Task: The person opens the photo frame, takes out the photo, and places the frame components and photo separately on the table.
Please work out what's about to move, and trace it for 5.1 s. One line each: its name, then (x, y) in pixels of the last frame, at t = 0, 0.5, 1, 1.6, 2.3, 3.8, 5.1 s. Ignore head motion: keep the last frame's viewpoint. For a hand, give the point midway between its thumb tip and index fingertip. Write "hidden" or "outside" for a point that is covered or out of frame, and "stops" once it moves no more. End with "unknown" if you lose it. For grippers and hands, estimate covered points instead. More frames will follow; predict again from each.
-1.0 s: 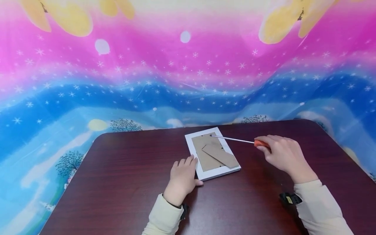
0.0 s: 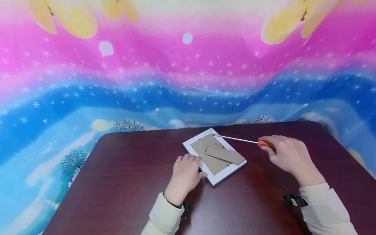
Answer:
left hand: (206, 166) (205, 159) (200, 154) (201, 157) (203, 162) (200, 159) (202, 167)

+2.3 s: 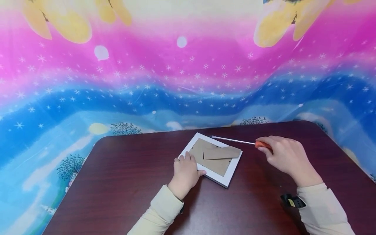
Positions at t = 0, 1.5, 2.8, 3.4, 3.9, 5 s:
orange-handled screwdriver: (254, 144) (253, 144) (252, 146) (252, 146) (251, 147) (245, 150)
right hand: (261, 145) (260, 146) (260, 147) (259, 147) (258, 148) (252, 151)

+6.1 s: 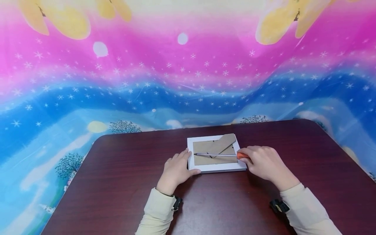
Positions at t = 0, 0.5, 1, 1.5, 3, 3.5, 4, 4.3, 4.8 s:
white photo frame: (216, 153) (216, 153) (216, 152) (216, 152) (215, 153) (216, 153) (215, 153) (215, 155) (213, 160)
orange-handled screwdriver: (236, 155) (235, 155) (234, 152) (232, 147) (225, 140) (231, 143) (219, 139) (212, 138) (204, 132)
right hand: (243, 156) (242, 156) (242, 153) (240, 148) (236, 142) (239, 146) (234, 141) (223, 140) (204, 140)

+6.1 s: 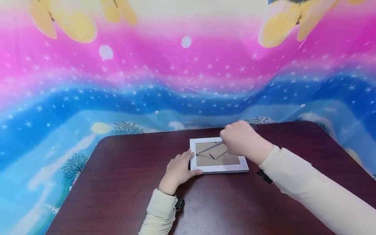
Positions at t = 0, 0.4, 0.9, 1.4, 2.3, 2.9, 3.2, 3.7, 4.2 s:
orange-handled screwdriver: (222, 142) (230, 151) (242, 155) (244, 157) (270, 145) stops
right hand: (232, 144) (239, 155) (248, 158) (251, 158) (275, 147) stops

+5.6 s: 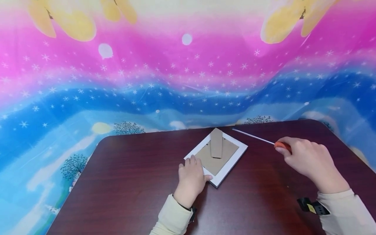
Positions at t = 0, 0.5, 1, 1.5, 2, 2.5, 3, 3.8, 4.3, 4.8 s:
left hand: (206, 170) (201, 163) (202, 166) (203, 168) (204, 172) (206, 174) (208, 177) (207, 172) (208, 165) (210, 167)

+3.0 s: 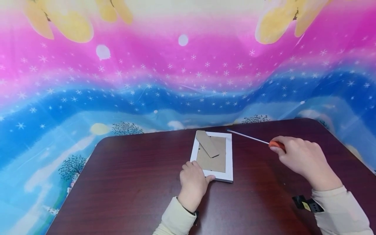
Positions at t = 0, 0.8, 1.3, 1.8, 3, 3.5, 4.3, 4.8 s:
orange-handled screwdriver: (269, 144) (268, 144) (267, 144) (267, 144) (267, 145) (264, 146) (253, 151) (248, 154)
left hand: (206, 175) (205, 171) (206, 164) stops
right hand: (275, 148) (276, 148) (275, 148) (274, 148) (274, 149) (271, 150) (258, 154) (254, 158)

